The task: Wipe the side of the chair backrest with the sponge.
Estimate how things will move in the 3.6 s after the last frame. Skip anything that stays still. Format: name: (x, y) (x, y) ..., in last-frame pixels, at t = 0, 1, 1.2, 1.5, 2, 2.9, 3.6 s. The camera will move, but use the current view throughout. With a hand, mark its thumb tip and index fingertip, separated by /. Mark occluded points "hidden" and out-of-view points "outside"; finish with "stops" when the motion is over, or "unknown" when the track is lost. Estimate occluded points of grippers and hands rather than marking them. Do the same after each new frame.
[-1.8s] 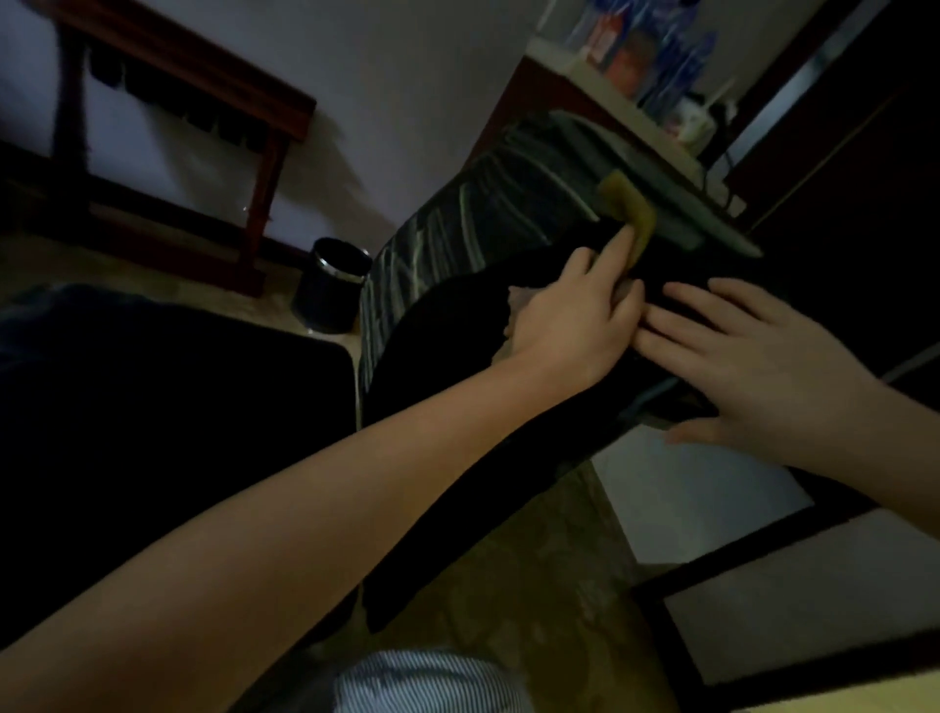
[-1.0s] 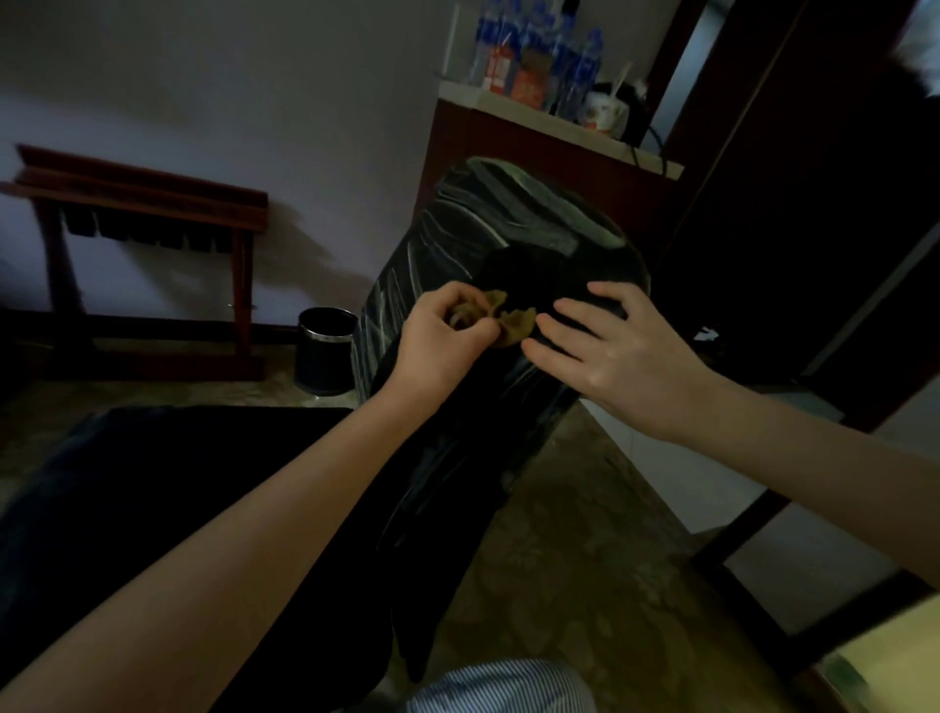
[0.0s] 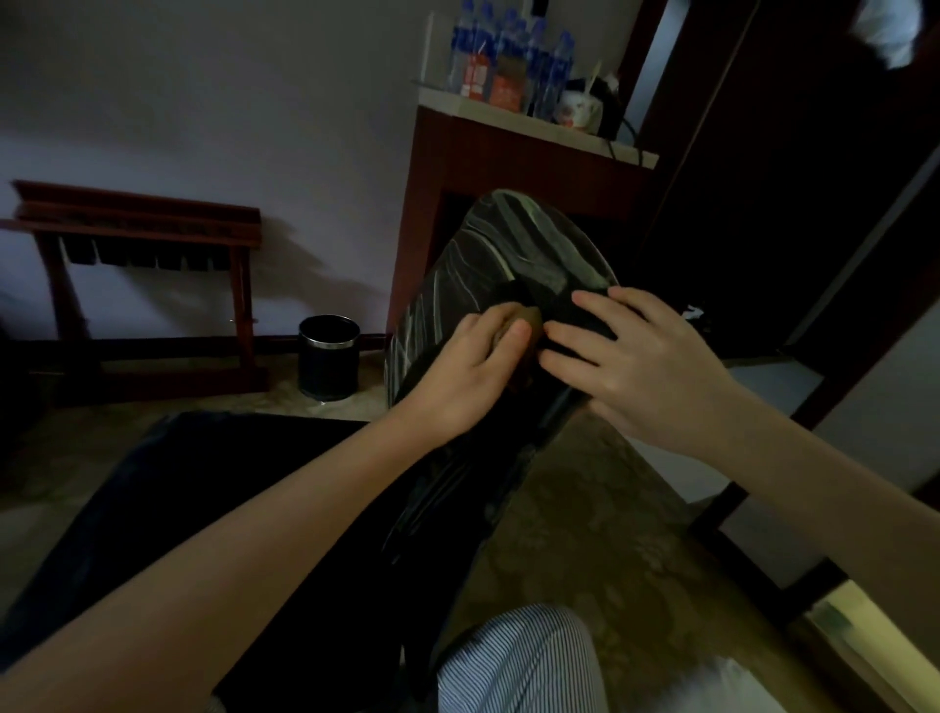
yellow-brown sponge cloth: (523, 322) (532, 295) (541, 295) (524, 237) (540, 294) (559, 295) (546, 233)
black swivel chair with streaked backrest: (458, 456) (469, 418) (474, 412) (473, 386) (474, 413) (477, 415) (495, 377)
left hand: (531, 326)/(531, 307) (544, 307)/(545, 283) (545, 311)/(555, 279) (527, 251)/(527, 229) (542, 313)/(552, 276) (563, 311)/(578, 271) (552, 242)/(556, 226)
right hand: (586, 377)/(554, 350) (575, 349)/(557, 344) (573, 350)/(555, 344) (577, 347)/(556, 339) (574, 348)/(552, 336) (555, 345)/(611, 252) (560, 337)/(624, 252)

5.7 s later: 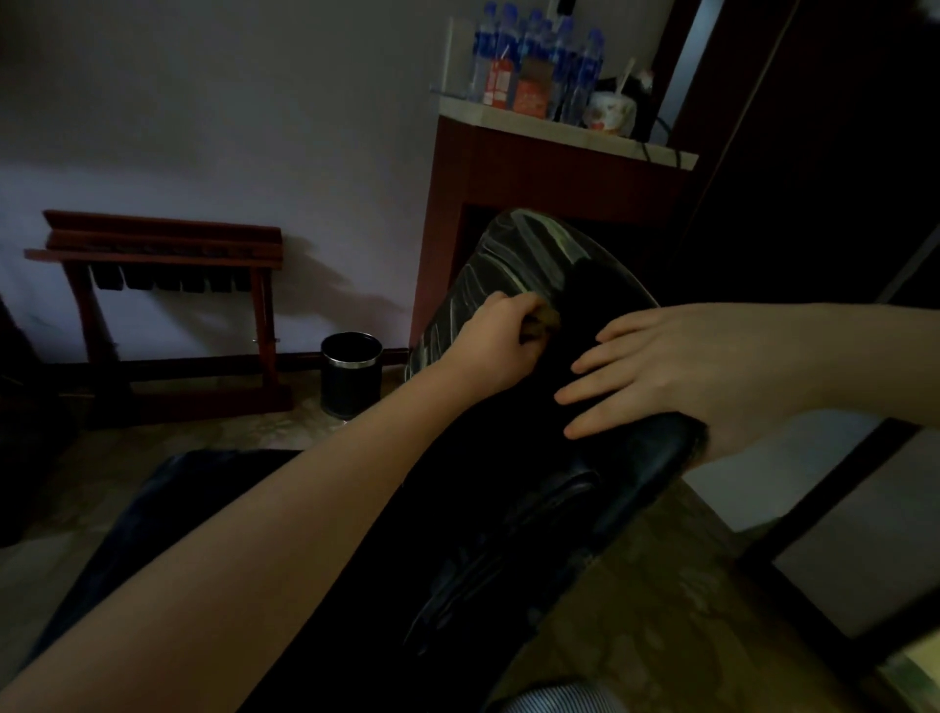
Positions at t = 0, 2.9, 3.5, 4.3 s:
yellow-brown sponge cloth: (540, 319) (467, 405) (499, 363) (421, 442)
left hand: (538, 338)/(546, 319) (472, 406)/(474, 408) (502, 370)/(503, 354) (432, 444)/(434, 442)

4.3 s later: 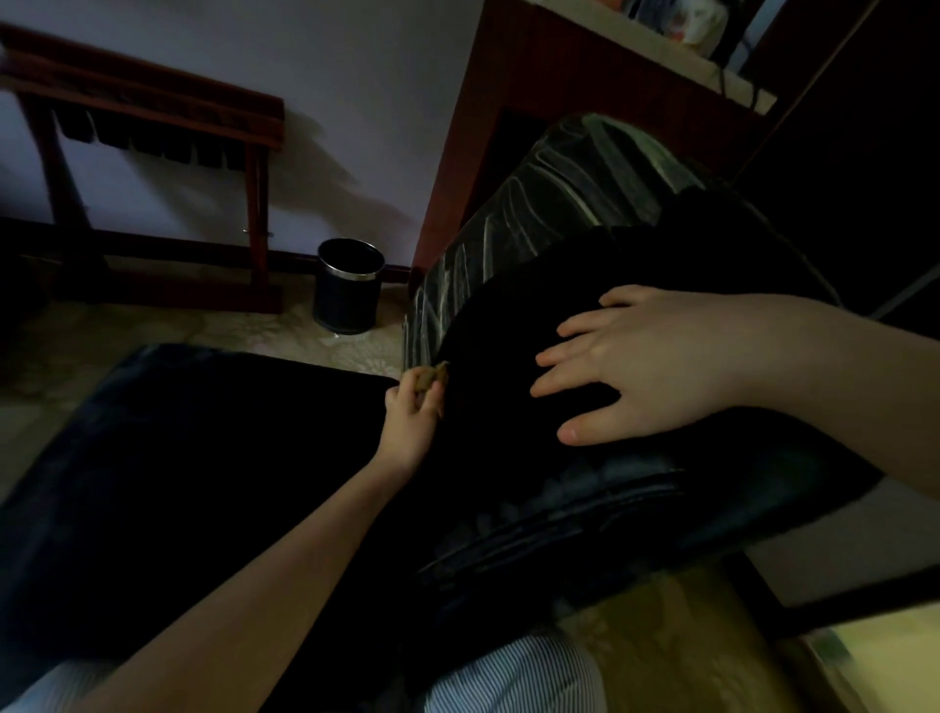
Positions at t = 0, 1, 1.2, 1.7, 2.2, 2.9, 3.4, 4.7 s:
yellow-brown sponge cloth: (429, 379) (424, 349) (413, 395) (531, 296) (436, 316) (431, 418) (603, 406) (676, 533)
black swivel chair with streaked backrest: (492, 426) (478, 417) (475, 427) (480, 447) (465, 422) (474, 447) (448, 461) (460, 558)
left hand: (442, 383)/(443, 381) (433, 353)/(430, 345) (419, 398)/(418, 390) (531, 308)/(532, 287) (445, 323)/(441, 317) (437, 420)/(437, 409) (624, 417)/(615, 361) (719, 577)/(689, 499)
right hand: (551, 435)/(514, 387) (544, 424)/(510, 384) (546, 426)/(513, 384) (547, 428)/(512, 387) (543, 425)/(506, 384) (549, 422)/(509, 383) (545, 357)/(520, 334) (701, 558)/(601, 417)

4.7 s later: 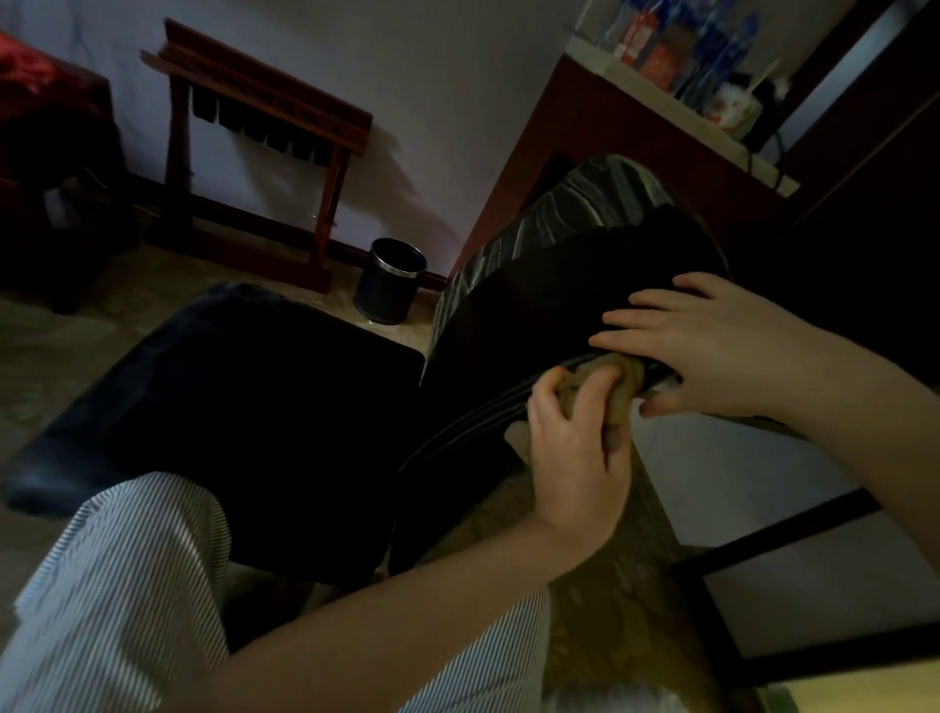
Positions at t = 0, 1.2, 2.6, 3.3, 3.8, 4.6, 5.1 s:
yellow-brown sponge cloth: (605, 385) (626, 269) (686, 259) (697, 215) (695, 201) (707, 230) (707, 290)
black swivel chair with streaked backrest: (470, 397) (527, 389) (585, 362) (587, 346) (584, 337) (590, 345) (584, 354)
left hand: (625, 412)/(616, 366) (628, 274)/(630, 249) (686, 270)/(717, 254) (694, 226)/(704, 233) (689, 207)/(702, 219) (698, 242)/(723, 253) (705, 300)/(754, 303)
right hand: (620, 410)/(575, 325) (662, 387)/(664, 298) (655, 360)/(668, 314) (651, 362)/(668, 314) (652, 363)/(670, 313) (652, 356)/(746, 260) (648, 372)/(777, 248)

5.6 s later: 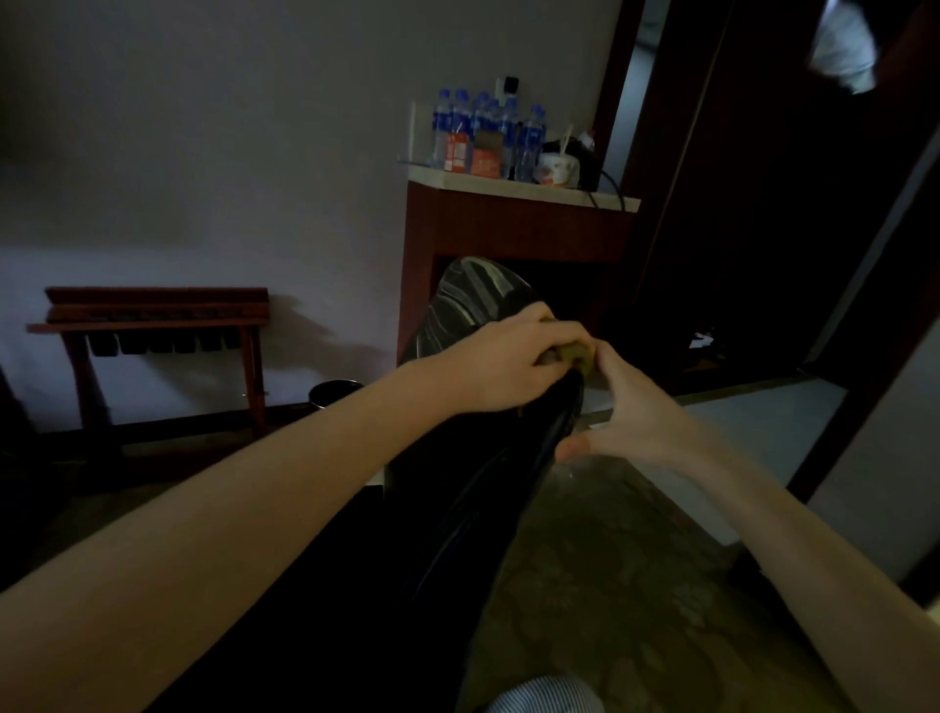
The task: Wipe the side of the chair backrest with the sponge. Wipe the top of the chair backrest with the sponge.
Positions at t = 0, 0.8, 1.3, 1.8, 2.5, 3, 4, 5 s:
yellow-brown sponge cloth: (568, 356) (503, 491) (494, 523) (497, 504) (467, 520) (270, 563) outside outside
black swivel chair with streaked backrest: (463, 478) (443, 443) (429, 476) (434, 453) (409, 681) outside outside outside
left hand: (569, 360)/(602, 346) (504, 524)/(539, 501) (492, 558)/(521, 531) (492, 534)/(528, 512) (482, 553)/(502, 515) (321, 610)/(321, 522) outside outside
right hand: (540, 453)/(550, 331) (549, 449)/(530, 372) (551, 435)/(534, 372) (554, 433)/(535, 369) (513, 460)/(503, 388) (365, 503)/(353, 424) (158, 445)/(171, 381) outside

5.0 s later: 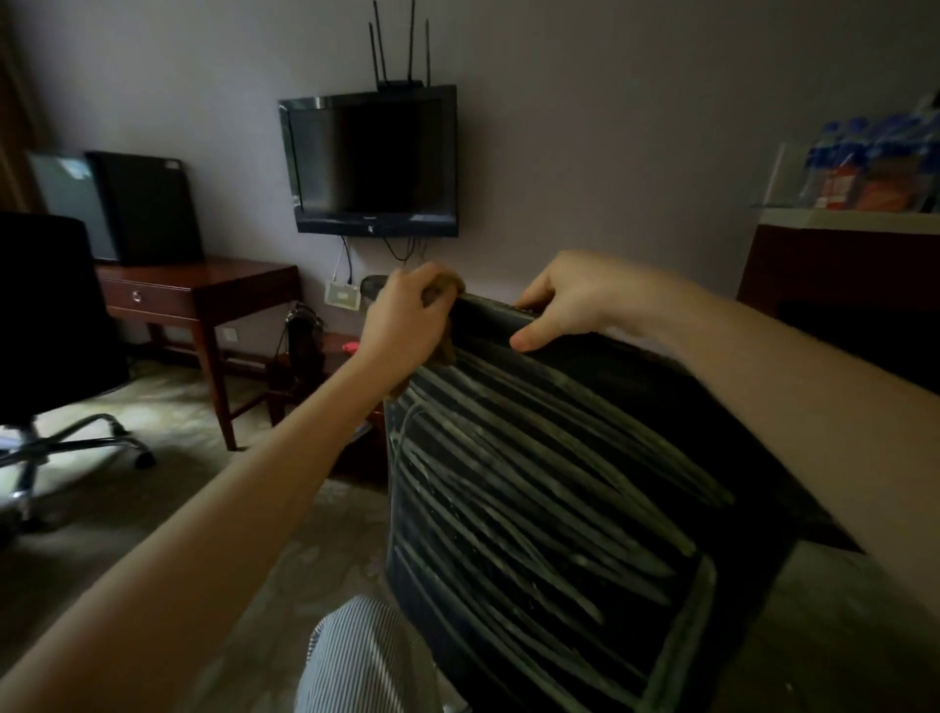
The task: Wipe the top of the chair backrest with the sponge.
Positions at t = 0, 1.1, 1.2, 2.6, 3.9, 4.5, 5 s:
yellow-brown sponge cloth: (439, 298) (416, 322) (426, 322) (411, 263) (401, 285) (397, 293) (387, 297)
black swivel chair with streaked backrest: (558, 507) (560, 443) (575, 442) (495, 423) (449, 411) (442, 401) (436, 411)
left hand: (445, 284)/(459, 279) (441, 276)/(460, 275) (452, 276)/(471, 277) (426, 255)/(438, 259) (416, 257)/(427, 260) (415, 272)/(433, 269) (399, 271)/(417, 267)
right hand: (510, 345)/(503, 317) (475, 315)/(464, 286) (496, 322)/(479, 291) (445, 292)/(453, 270) (409, 292)/(424, 272) (407, 269)/(421, 273) (385, 342)/(418, 280)

